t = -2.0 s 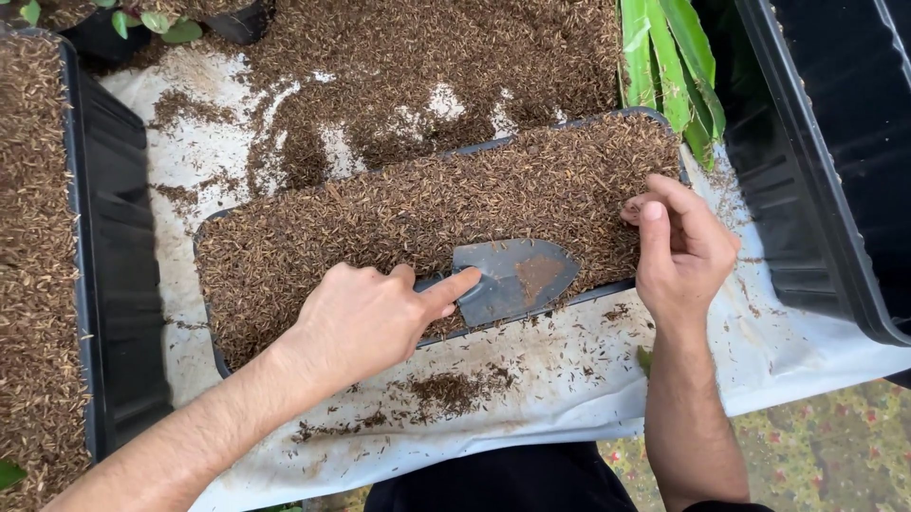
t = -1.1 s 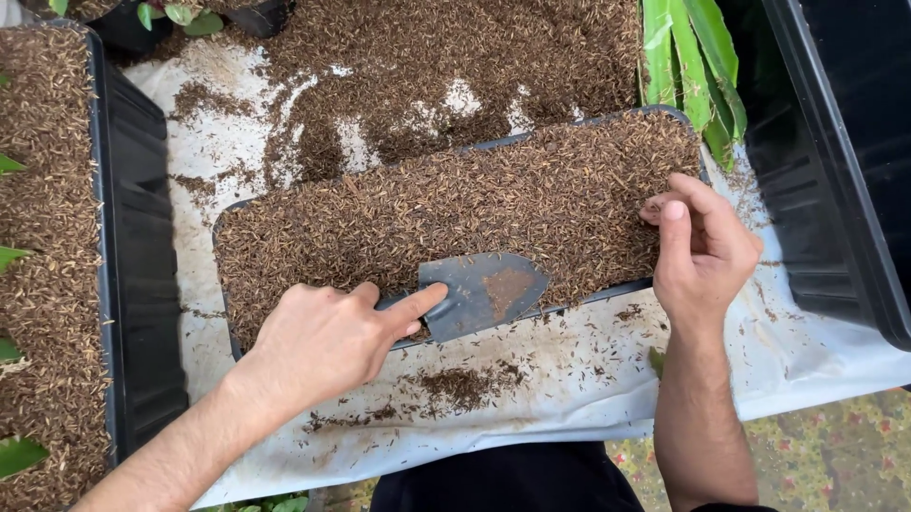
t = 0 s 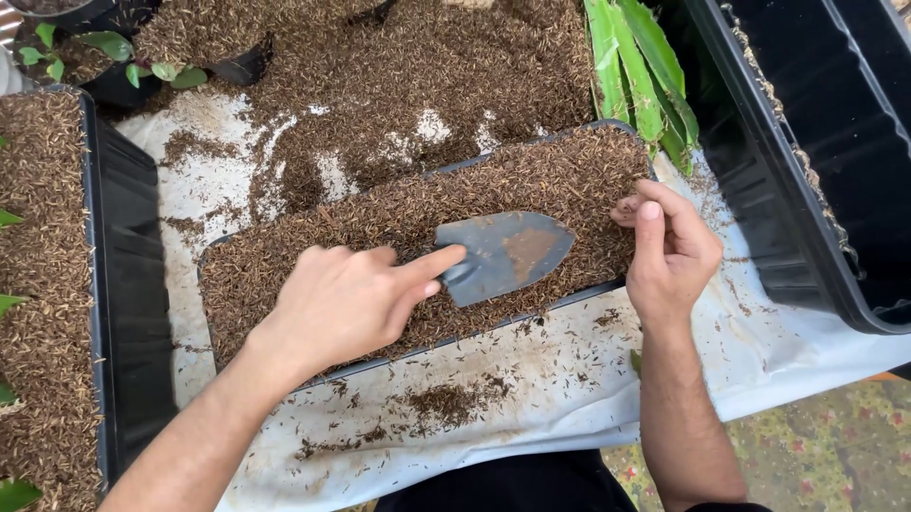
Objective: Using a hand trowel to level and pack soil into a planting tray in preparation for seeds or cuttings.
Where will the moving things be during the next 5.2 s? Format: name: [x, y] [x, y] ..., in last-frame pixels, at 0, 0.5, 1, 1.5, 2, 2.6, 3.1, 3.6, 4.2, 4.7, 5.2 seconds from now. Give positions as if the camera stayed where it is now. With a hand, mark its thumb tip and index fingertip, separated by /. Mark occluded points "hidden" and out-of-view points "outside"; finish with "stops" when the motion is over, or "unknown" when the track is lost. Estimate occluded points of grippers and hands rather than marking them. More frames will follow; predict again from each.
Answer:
grey metal hand trowel: [490, 257] [522, 244] [488, 256] [377, 118] [349, 112] [401, 86] [433, 46] [547, 167] [573, 153] [569, 137] [383, 118]
left hand: [433, 289]/[459, 250] [471, 273]/[494, 245] [439, 282]/[460, 256] [331, 158]/[351, 122] [323, 126]/[331, 119] [382, 97]/[394, 88] [406, 59]/[420, 36] [518, 187]/[537, 152] [524, 199]/[547, 161] [511, 174]/[535, 138] [360, 137]/[366, 128]
right hand: [649, 200]/[639, 183] [663, 200]/[642, 179] [655, 201]/[635, 183] [686, 96]/[666, 86] [480, 60]/[483, 56] [464, 72]/[463, 58] [525, 29]/outside [649, 167]/[646, 130] [662, 187]/[649, 153] [668, 154]/[646, 138] [540, 65]/[530, 53]

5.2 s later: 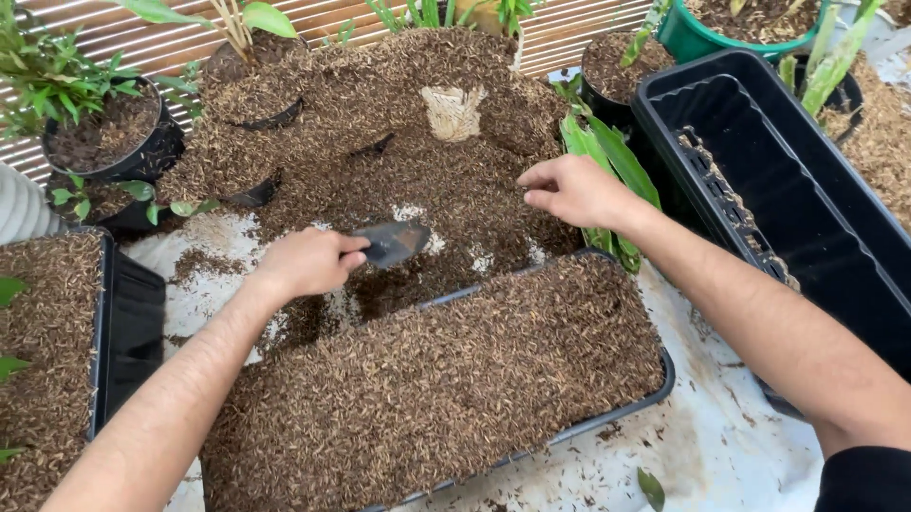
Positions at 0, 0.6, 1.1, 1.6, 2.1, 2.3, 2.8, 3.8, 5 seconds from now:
grey metal hand trowel: [384, 243] [432, 204] [430, 197] [522, 329] [545, 347] [543, 336] [530, 324] [560, 348] [578, 377]
left hand: [362, 263]/[368, 250] [417, 219]/[425, 207] [409, 215]/[419, 199] [491, 352]/[502, 316] [517, 376]/[534, 333] [513, 366]/[527, 325] [495, 358]/[511, 321] [488, 373]/[522, 345] [477, 402]/[546, 370]
right hand: [528, 195]/[518, 183] [488, 190]/[479, 165] [502, 173]/[493, 146] [625, 310]/[610, 270] [651, 344]/[637, 301] [648, 336]/[632, 296] [651, 358]/[627, 324] [691, 335]/[688, 316] [740, 339]/[714, 303]

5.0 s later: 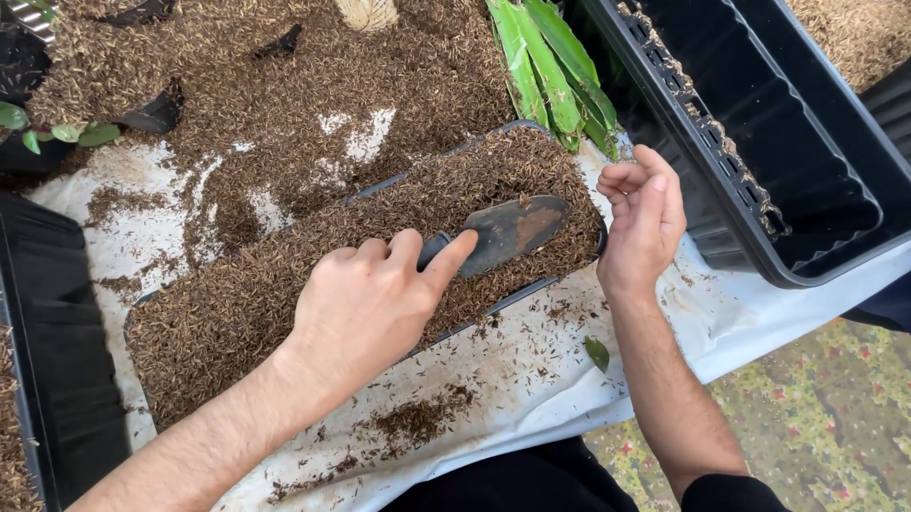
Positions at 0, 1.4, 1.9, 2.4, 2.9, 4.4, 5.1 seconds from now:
grey metal hand trowel: [501, 235] [463, 248] [487, 265] [496, 227] [481, 211] [442, 156] [461, 137]
left hand: [403, 273]/[468, 232] [360, 286]/[426, 250] [388, 299]/[455, 263] [403, 259]/[458, 223] [405, 250]/[447, 205] [387, 193]/[406, 166] [415, 167]/[425, 148]
right hand: [661, 180]/[637, 151] [649, 175]/[626, 146] stops

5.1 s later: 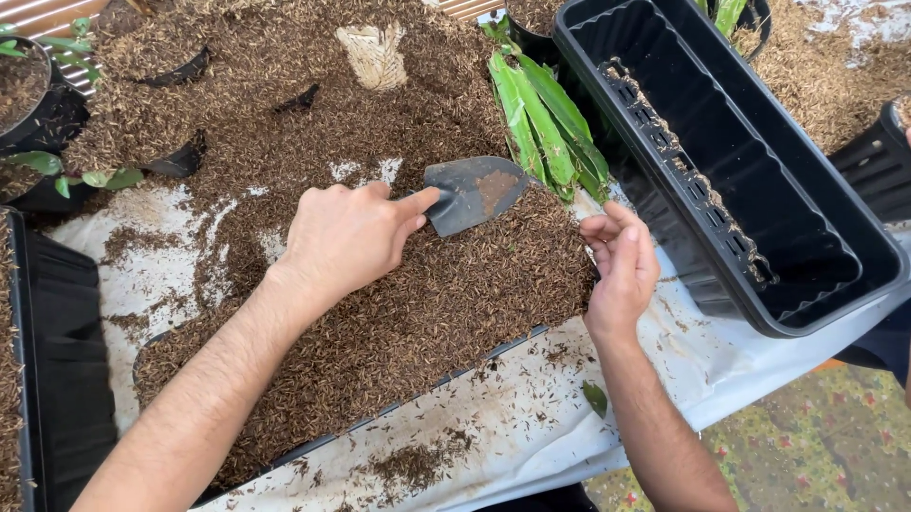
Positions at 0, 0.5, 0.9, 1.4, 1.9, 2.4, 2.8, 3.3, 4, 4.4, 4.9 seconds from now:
grey metal hand trowel: [464, 195] [442, 201] [442, 224] [452, 258] [510, 218] [462, 244] [448, 246] [424, 249] [470, 220] [468, 223] [458, 231]
left hand: [421, 222]/[431, 203] [399, 230]/[408, 213] [395, 247]/[409, 230] [401, 282]/[418, 263] [458, 241]/[479, 221] [414, 270]/[431, 251] [399, 271]/[417, 252] [372, 277]/[391, 259] [427, 246]/[440, 227] [427, 251]/[442, 232] [418, 257]/[433, 239]
right hand: [636, 229]/[611, 203] [635, 229]/[611, 204] [634, 229]/[609, 203] [636, 229]/[610, 204] [635, 229]/[610, 203] [637, 229]/[612, 204] [636, 229]/[611, 203] [634, 229]/[610, 203] [570, 208]/[543, 189] [557, 207]/[527, 197] [562, 208]/[530, 195]

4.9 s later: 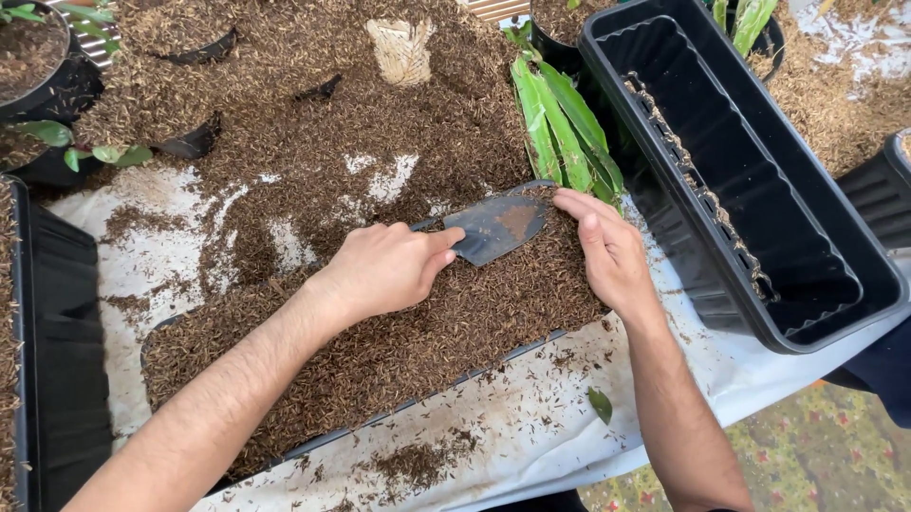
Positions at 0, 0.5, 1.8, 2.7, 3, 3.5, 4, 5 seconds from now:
grey metal hand trowel: [485, 230] [463, 238] [517, 231] [495, 245] [485, 252] [468, 261] [454, 267] [528, 261]
left hand: [445, 253]/[457, 236] [421, 266]/[437, 247] [479, 255]/[494, 236] [450, 271]/[470, 253] [437, 277]/[461, 256] [418, 286]/[441, 267] [404, 292]/[426, 270] [484, 285]/[504, 262]
right hand: [589, 214]/[556, 200] [599, 212]/[561, 199] [625, 208]/[585, 191] [628, 209]/[587, 190] [626, 208]/[587, 190] [625, 207]/[587, 190] [627, 205]/[585, 189] [653, 213]/[593, 190]

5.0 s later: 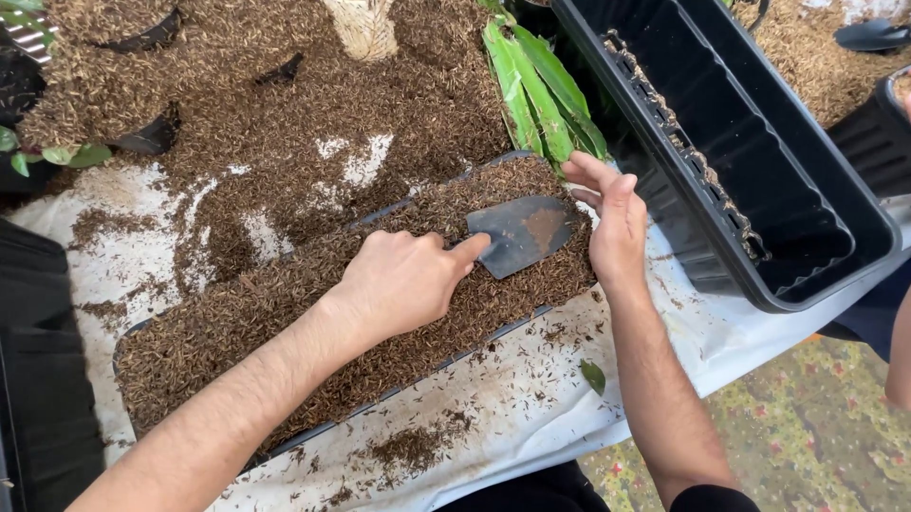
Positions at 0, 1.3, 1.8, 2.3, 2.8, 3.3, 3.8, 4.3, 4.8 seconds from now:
grey metal hand trowel: [508, 236] [470, 266] [455, 278] [441, 288] [537, 268] [528, 264] [506, 279] [483, 302] [468, 311]
left hand: [463, 264]/[484, 239] [421, 308]/[444, 275] [403, 321]/[428, 287] [388, 339]/[412, 301] [482, 303]/[505, 273] [462, 299]/[494, 272] [444, 320]/[473, 290] [411, 345]/[449, 317] [405, 354]/[436, 322]
right hand: [635, 176]/[574, 156] [636, 178]/[573, 156] [634, 178]/[573, 156] [639, 176]/[574, 157] [665, 175]/[589, 155] [673, 178]/[596, 154] stops

